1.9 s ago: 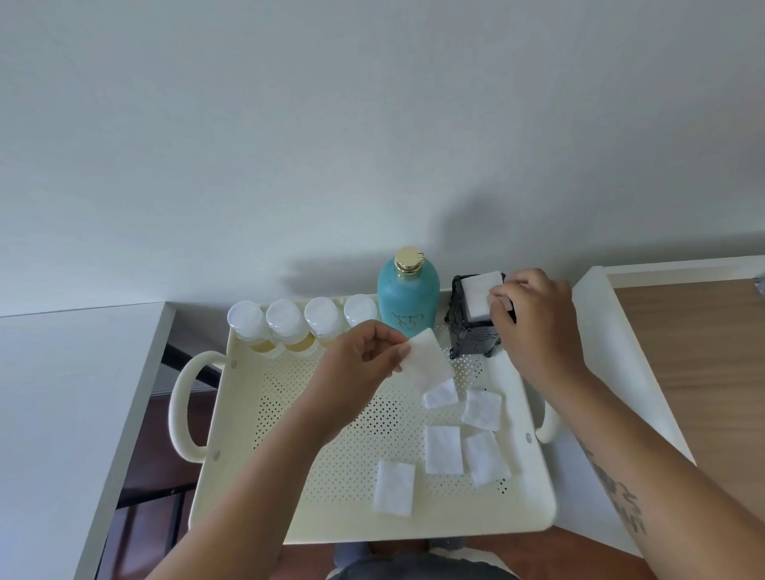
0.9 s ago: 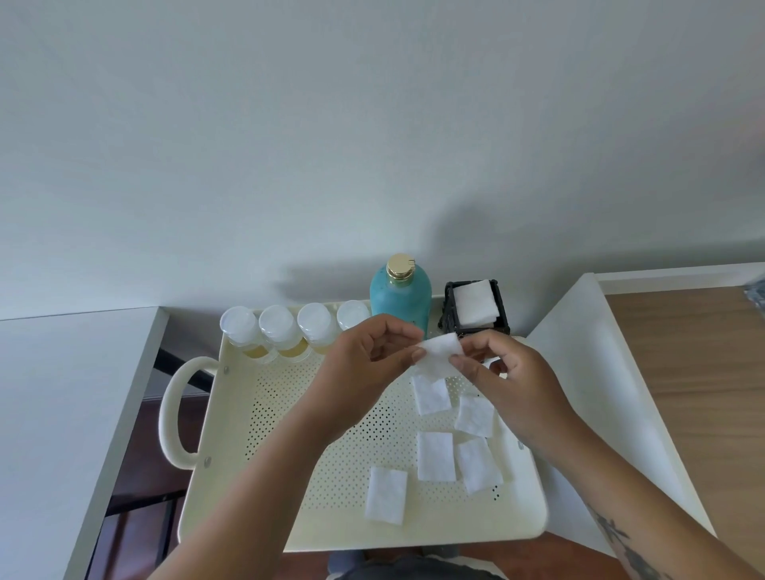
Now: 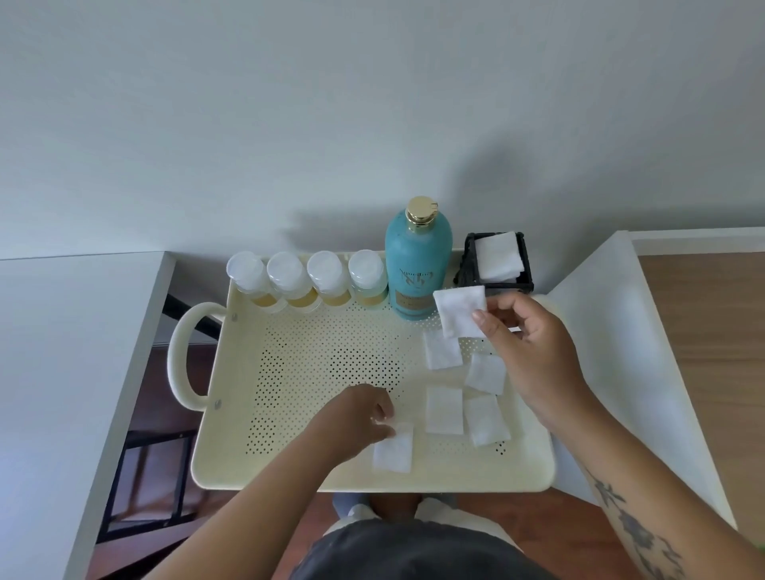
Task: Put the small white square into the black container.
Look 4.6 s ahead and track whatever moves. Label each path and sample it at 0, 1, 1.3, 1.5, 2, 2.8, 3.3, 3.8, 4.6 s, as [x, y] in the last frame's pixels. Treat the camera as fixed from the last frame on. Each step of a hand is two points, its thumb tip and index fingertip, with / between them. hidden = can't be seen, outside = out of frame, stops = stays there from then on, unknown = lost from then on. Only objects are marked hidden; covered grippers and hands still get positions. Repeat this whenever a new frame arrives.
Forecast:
white square cotton pad: [461, 311] [506, 247] [498, 254] [501, 251] [497, 258] [510, 244] [510, 244] [510, 244] hidden
white square cotton pad: [393, 448] [405, 374] [425, 323] [428, 317] [435, 310] [462, 305] [499, 284] [502, 272] [515, 253]
white square cotton pad: [445, 409] [445, 409] [445, 409] [445, 409] [445, 409] [445, 409] [445, 409] [447, 411] [460, 318]
left hand: [391, 428]/[389, 414] [400, 360]/[396, 354] [417, 318]/[412, 311] [420, 310]/[417, 304] [422, 297]/[421, 294] [445, 307]/[437, 298] [434, 390]/[431, 375] [436, 397]/[434, 389] [446, 327]/[435, 320]
right hand: [479, 312]/[477, 308] [522, 246]/[523, 246] [508, 251]/[516, 250] [517, 251]/[521, 232] [490, 289]/[500, 277] [478, 306]/[474, 307] [514, 288]/[513, 289] [517, 277]/[518, 277] [536, 256]/[533, 256]

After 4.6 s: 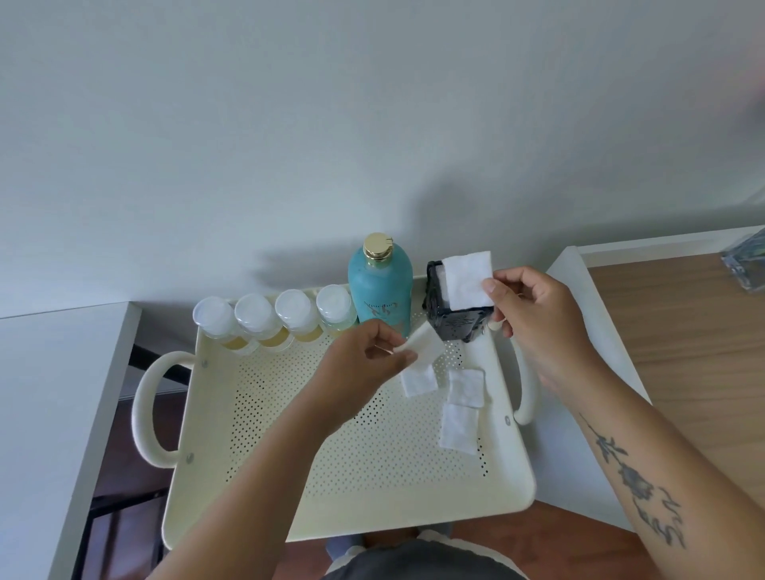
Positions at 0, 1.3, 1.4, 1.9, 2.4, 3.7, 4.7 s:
white square cotton pad: [422, 347] [411, 333] [412, 332] [420, 330] [452, 310] [457, 305] [457, 276]
white square cotton pad: [418, 380] [418, 380] [418, 380] [418, 380] [418, 380] [411, 381] [390, 343]
left hand: [414, 355]/[403, 349] [399, 327]/[396, 325] [399, 324]/[396, 323] [407, 322]/[404, 318] [401, 367]/[403, 359] [395, 373]/[393, 371] [375, 331]/[377, 327]
right hand: [490, 279]/[487, 280] [447, 307]/[460, 299] [455, 307]/[459, 292] [437, 326]/[435, 322] [471, 309]/[471, 303] [479, 302]/[478, 300] [463, 301]/[468, 287]

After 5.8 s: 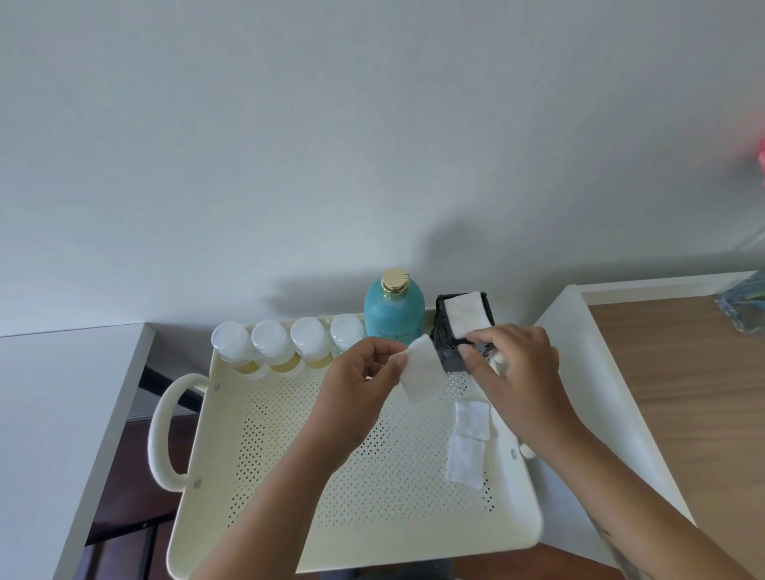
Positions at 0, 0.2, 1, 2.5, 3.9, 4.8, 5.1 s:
white square cotton pad: [421, 367] [432, 370] [485, 369] [465, 313] stops
white square cotton pad: [465, 460] [465, 460] [472, 462] [413, 386] [435, 361] [500, 339] [495, 330]
left hand: [403, 354]/[410, 352] [417, 357]/[424, 353] [461, 445]/[448, 441] [402, 379]/[400, 372] [420, 353]/[418, 353] [469, 406]/[463, 396] [451, 410]/[448, 407]
right hand: [462, 352]/[465, 343] [447, 376]/[445, 363] [502, 372]/[501, 371] [475, 335]/[478, 324] [447, 363]/[446, 360] [512, 344]/[510, 343] [507, 331]/[506, 333]

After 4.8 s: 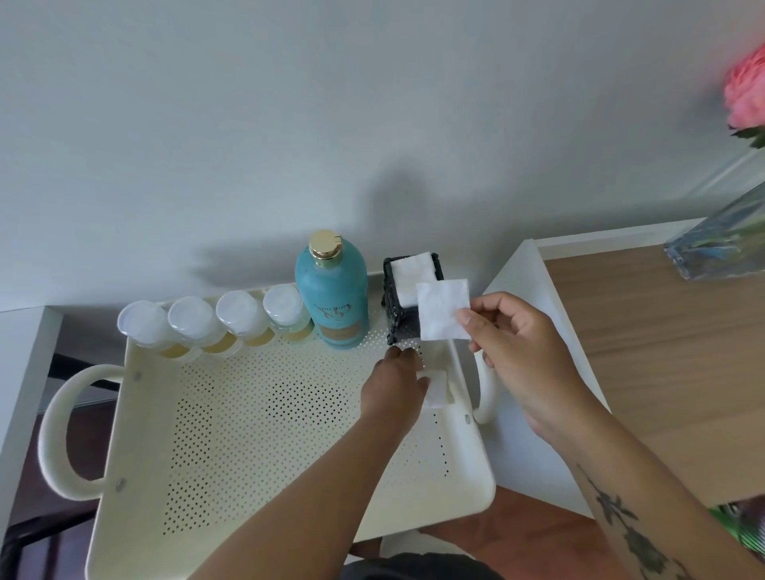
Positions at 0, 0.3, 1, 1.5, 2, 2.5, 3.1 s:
white square cotton pad: [443, 310] [439, 299] [408, 278] [407, 285] [401, 277] [401, 277] hidden
white square cotton pad: [434, 387] [411, 387] [360, 378] [339, 356] [350, 338] [391, 287] [414, 278]
left hand: [423, 373]/[417, 363] [404, 379]/[401, 377] [345, 372]/[343, 376] [325, 346]/[323, 347] [335, 327]/[332, 328] [324, 370]/[318, 360] [311, 413]/[276, 371]
right hand: [462, 311]/[459, 310] [456, 297]/[455, 298] [436, 274]/[440, 257] [405, 312]/[420, 306] [367, 329]/[369, 321] [412, 281]/[411, 283] [447, 270]/[450, 253]

